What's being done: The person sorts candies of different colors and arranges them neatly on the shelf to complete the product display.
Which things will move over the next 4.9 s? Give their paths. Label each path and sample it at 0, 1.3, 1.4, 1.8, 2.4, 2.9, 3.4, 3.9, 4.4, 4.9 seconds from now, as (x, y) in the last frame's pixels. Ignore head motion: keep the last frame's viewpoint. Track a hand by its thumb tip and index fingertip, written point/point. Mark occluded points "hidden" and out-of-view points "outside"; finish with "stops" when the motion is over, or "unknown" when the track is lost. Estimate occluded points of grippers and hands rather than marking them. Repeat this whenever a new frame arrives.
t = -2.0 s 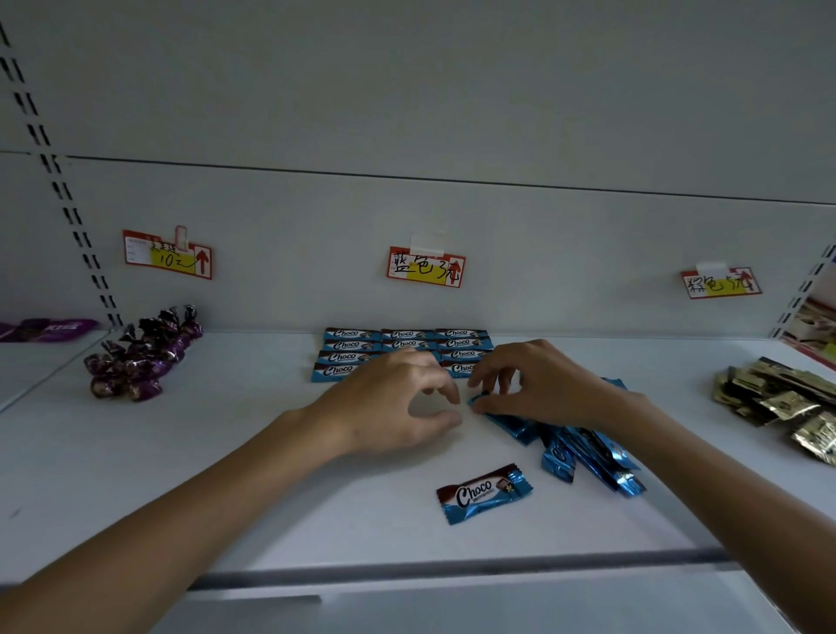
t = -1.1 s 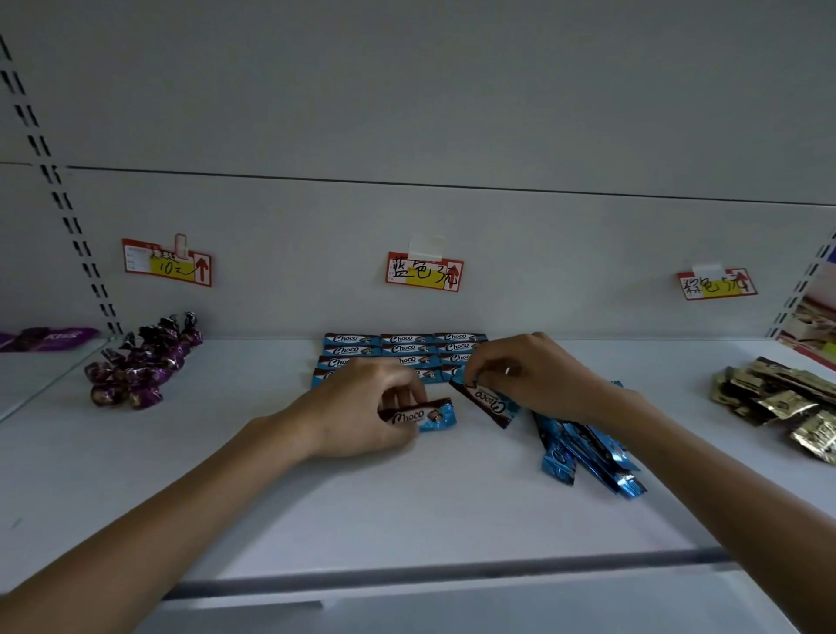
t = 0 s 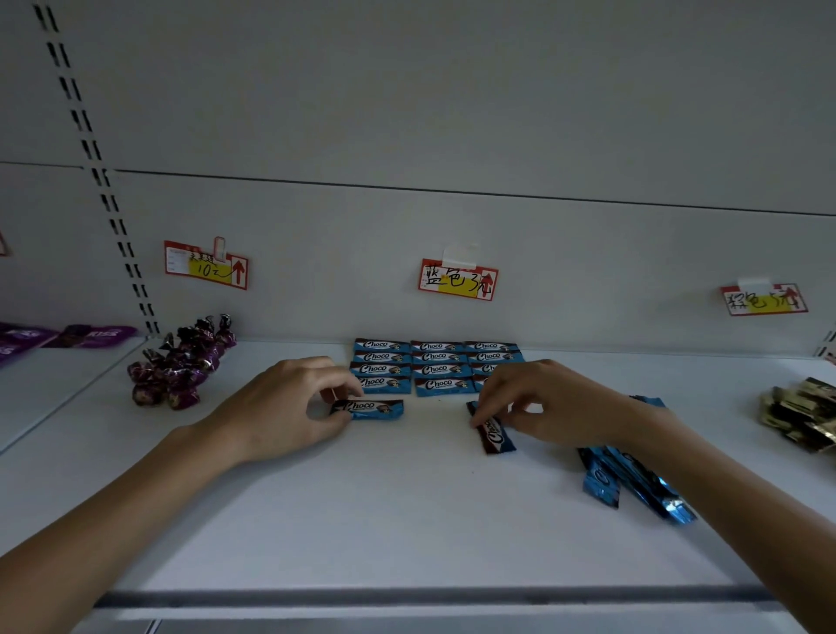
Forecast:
blue Choco candy bar: (367, 409) (374, 399) (376, 399) (391, 402) stops
blue Choco candy bar: (491, 427) (438, 399) (440, 398) (456, 404) stops
blue Choco candy bar: hidden hidden hidden hidden (591, 431) (580, 426) (458, 421) (444, 436) (400, 432) (370, 422)
blue Choco candy bar: hidden hidden hidden hidden (614, 405) (605, 401) (540, 420) (533, 438) (525, 412) (516, 406)
left hand: (353, 411)/(364, 402) (364, 400)/(374, 394) (367, 400)/(377, 392) (430, 394)/(436, 384) (574, 431)/(598, 408) (542, 413)/(545, 416) (441, 391)/(457, 399) (421, 419)/(433, 412) (393, 435)/(396, 430) (361, 425)/(365, 420)
right hand: (500, 414)/(462, 422) (442, 397)/(437, 388) (441, 398)/(438, 387) (505, 372)/(496, 368) (607, 403)/(588, 388) (594, 378)/(578, 372) (552, 374)/(513, 381) (533, 408)/(510, 406) (518, 407)/(503, 402) (505, 406)/(498, 402)

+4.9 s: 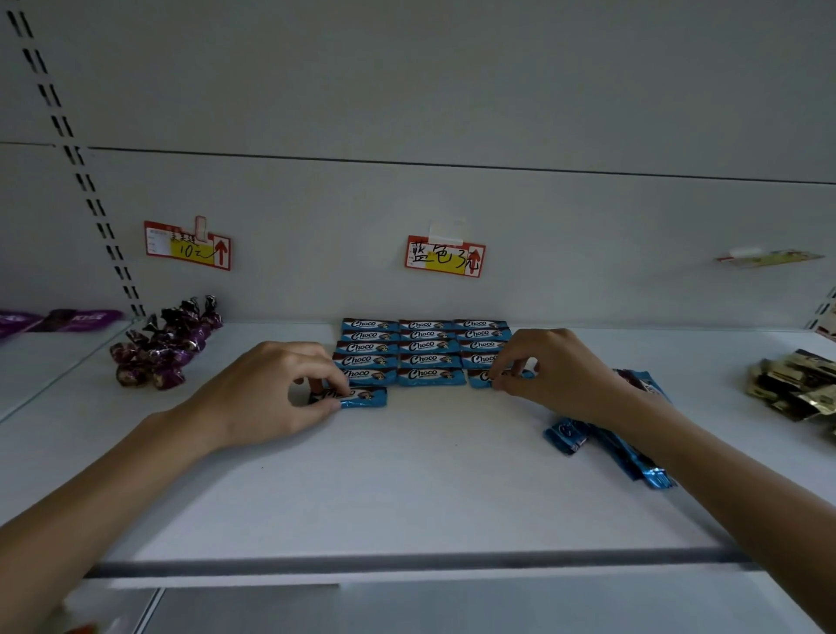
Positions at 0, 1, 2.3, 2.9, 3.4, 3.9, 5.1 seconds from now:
blue Choco candy bar: hidden hidden (538, 416) (432, 404) (423, 406) (441, 403) (435, 392)
blue Choco candy bar: hidden hidden (577, 405) (515, 397) (507, 428) (516, 400) (498, 393)
left hand: (344, 401)/(350, 397) (382, 386)/(385, 374) (541, 426)/(550, 392) (419, 401)/(434, 384) (446, 425)/(440, 392) (440, 375)/(454, 373) (437, 391)/(447, 388)
right hand: (491, 382)/(484, 378) (505, 357)/(499, 359) (580, 405)/(571, 395) (507, 393)/(496, 384) (492, 423)/(481, 404) (519, 383)/(497, 383) (493, 391)/(487, 386)

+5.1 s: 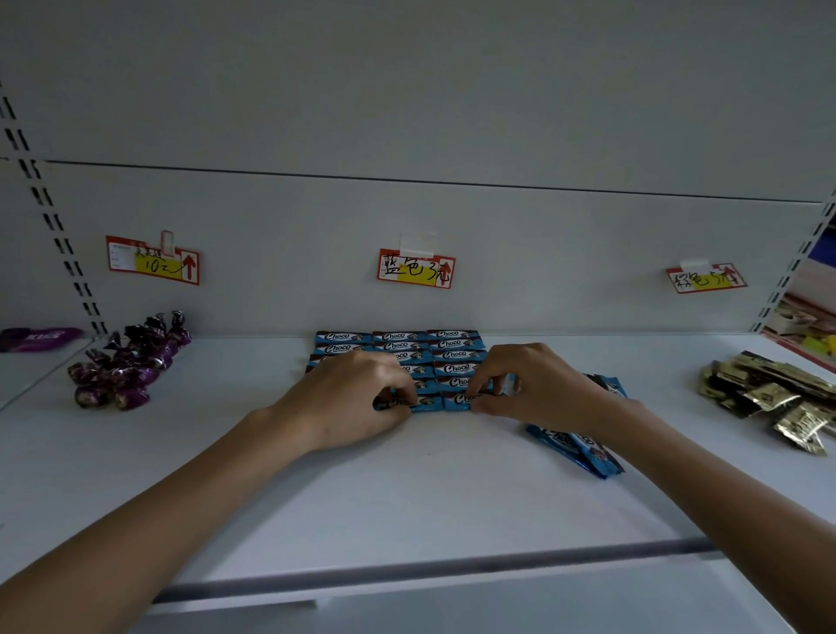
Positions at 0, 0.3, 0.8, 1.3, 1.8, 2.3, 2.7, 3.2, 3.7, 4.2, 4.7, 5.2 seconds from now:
blue Choco candy bar: hidden (562, 443) (567, 446) (541, 451) (321, 462) (324, 435) (324, 432) (341, 432) stops
blue Choco candy bar: hidden (585, 443) (575, 428) (560, 404) (438, 457) (413, 434) stops
blue Choco candy bar: hidden hidden hidden hidden hidden hidden hidden hidden (551, 400) (574, 375) (418, 446) (402, 496)
blue Choco candy bar: hidden hidden hidden hidden hidden hidden hidden hidden (570, 387) (592, 386) (491, 436) (503, 450)
left hand: (411, 401)/(420, 398) (473, 403)/(477, 390) (570, 441)/(571, 402) (522, 449)/(537, 436) (321, 461)/(321, 460) (324, 432)/(332, 427) (323, 432)/(329, 426) (343, 427)/(350, 412) (550, 406)/(557, 378) (556, 363)/(569, 351) (415, 436)/(433, 428) (385, 494)/(411, 477)
right hand: (465, 400)/(460, 395) (535, 364)/(525, 361) (566, 434)/(573, 416) (559, 419)/(558, 393) (429, 452)/(423, 440) (410, 427)/(404, 417) (408, 422)/(400, 413) (423, 394)/(414, 385) (571, 384)/(560, 369) (601, 360)/(586, 353) (511, 422)/(488, 423) (527, 462)/(489, 465)

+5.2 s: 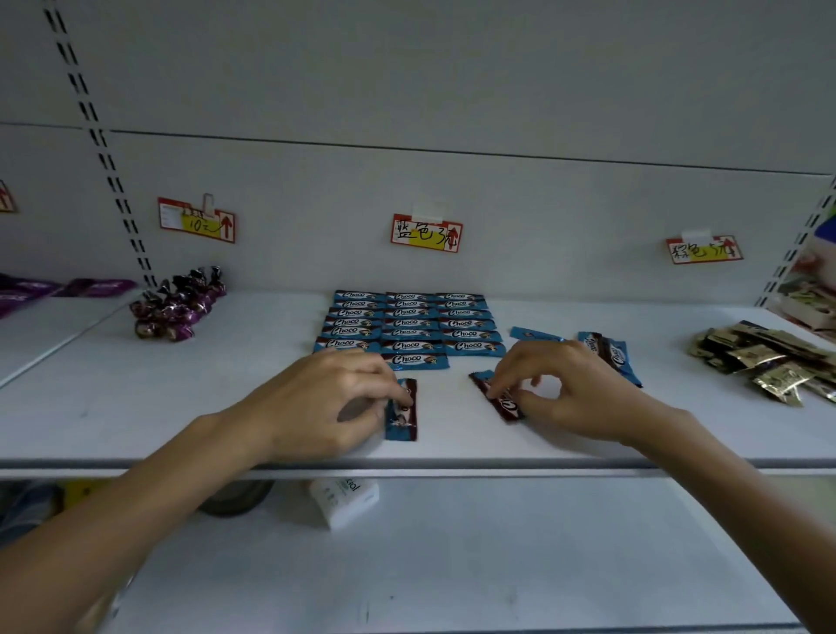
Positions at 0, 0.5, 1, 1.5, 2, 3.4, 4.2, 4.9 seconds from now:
blue Choco candy bar: (401, 409) (380, 393) (345, 374) (344, 367) (329, 356) stops
blue Choco candy bar: (498, 396) (485, 376) (480, 365) stops
blue Choco candy bar: hidden hidden hidden hidden hidden (494, 362) (420, 405) (421, 390)
blue Choco candy bar: hidden hidden hidden hidden hidden (600, 339) (503, 393) (496, 389)
left hand: (386, 404)/(411, 401) (372, 397)/(373, 396) (340, 377)/(337, 380) (340, 373)/(343, 371) (370, 367)/(375, 357) (479, 340)/(489, 343) (429, 406)/(430, 398) (426, 364)/(424, 372)
right hand: (513, 395)/(479, 395) (486, 377)/(484, 376) (479, 363)/(478, 364) (476, 360)/(474, 359) (504, 343)/(500, 342) (594, 321)/(579, 316) (500, 389)/(489, 380) (492, 388)/(485, 378)

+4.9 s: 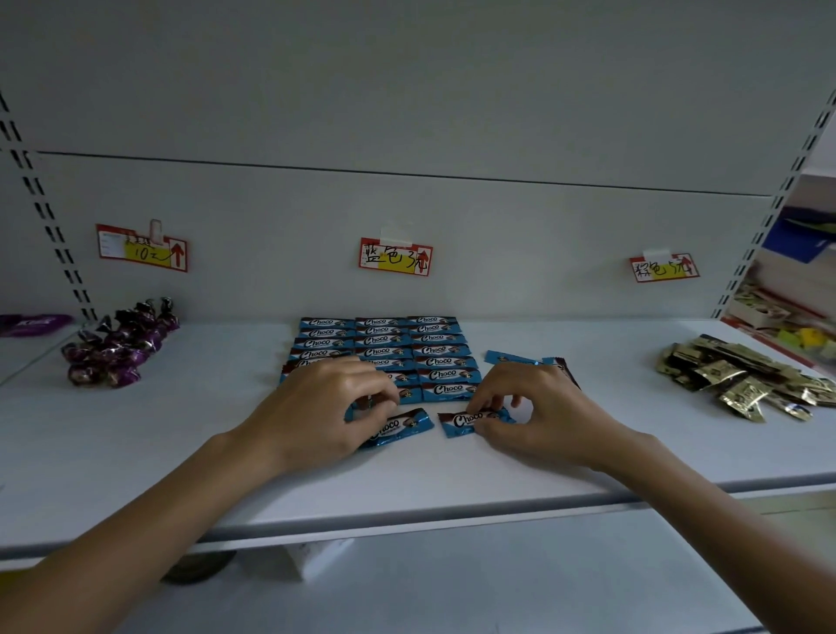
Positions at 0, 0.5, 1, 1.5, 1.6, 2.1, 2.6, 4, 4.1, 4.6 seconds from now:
blue Choco candy bar: (396, 427) (387, 414) (386, 412) (394, 413) stops
blue Choco candy bar: (474, 421) (467, 412) (459, 409) stops
blue Choco candy bar: (512, 359) (512, 359) (512, 359) (512, 359) (512, 359) (520, 364) (521, 362) (301, 443) (301, 445) (293, 436)
blue Choco candy bar: (564, 371) (564, 371) (564, 371) (558, 368) (563, 374) (566, 376) (568, 369) (413, 451) (411, 448) (398, 438)
left hand: (401, 403)/(399, 409) (393, 419)/(393, 417) (391, 416)/(395, 412) (443, 388)/(446, 378) (463, 379)/(471, 368) (514, 365)/(523, 353) (512, 338)/(518, 351) (315, 426)/(308, 431) (309, 433)/(311, 428) (304, 437)/(317, 432)
right hand: (471, 422)/(463, 411) (466, 415)/(459, 407) (457, 411)/(452, 404) (547, 363)/(532, 358) (558, 365)/(542, 359) (557, 369)/(557, 358) (568, 366)/(561, 352) (405, 454)/(396, 444) (404, 451)/(392, 442) (381, 434)/(378, 435)

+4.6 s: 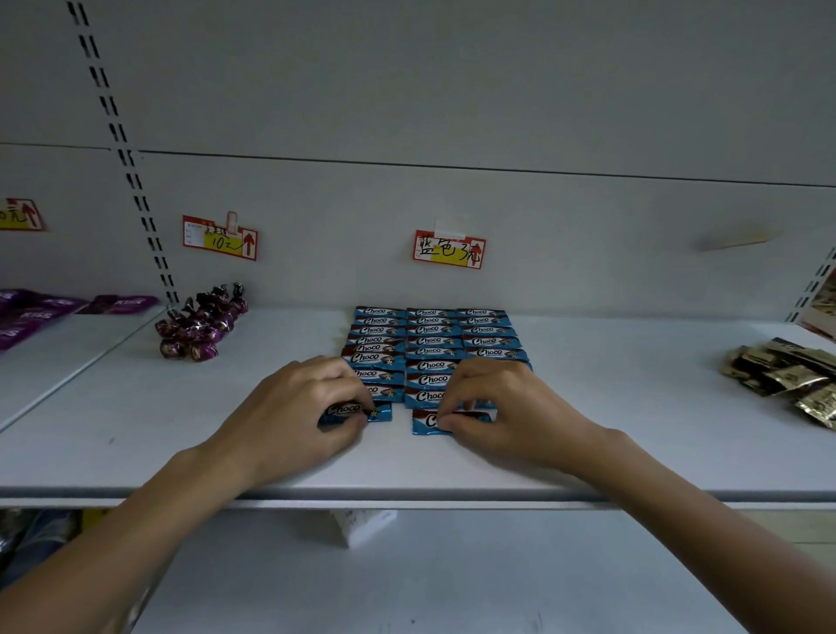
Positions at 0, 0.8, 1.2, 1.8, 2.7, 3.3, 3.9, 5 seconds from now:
blue Choco candy bar: (355, 413) (368, 416) (381, 410) hidden hidden hidden hidden hidden
gold and brown Choco candy bar: hidden hidden hidden hidden (759, 369) (726, 341) (661, 345) (672, 332)
gold and brown Choco candy bar: hidden hidden hidden hidden (815, 366) (781, 334) (710, 337) (723, 337)
left hand: (367, 414)/(376, 412) (379, 418)/(393, 415) (415, 400)/(424, 394) (682, 386)/(698, 371) (791, 374)/(763, 366) (720, 307)/(715, 315) (635, 325)/(641, 318) (693, 337)/(670, 340)
right hand: (437, 416)/(433, 418) (430, 408)/(415, 400) (468, 376)/(457, 366) (768, 368)/(749, 356) (821, 369)/(800, 356) (815, 326)/(802, 330) (756, 333)/(720, 334) (744, 331)/(712, 334)

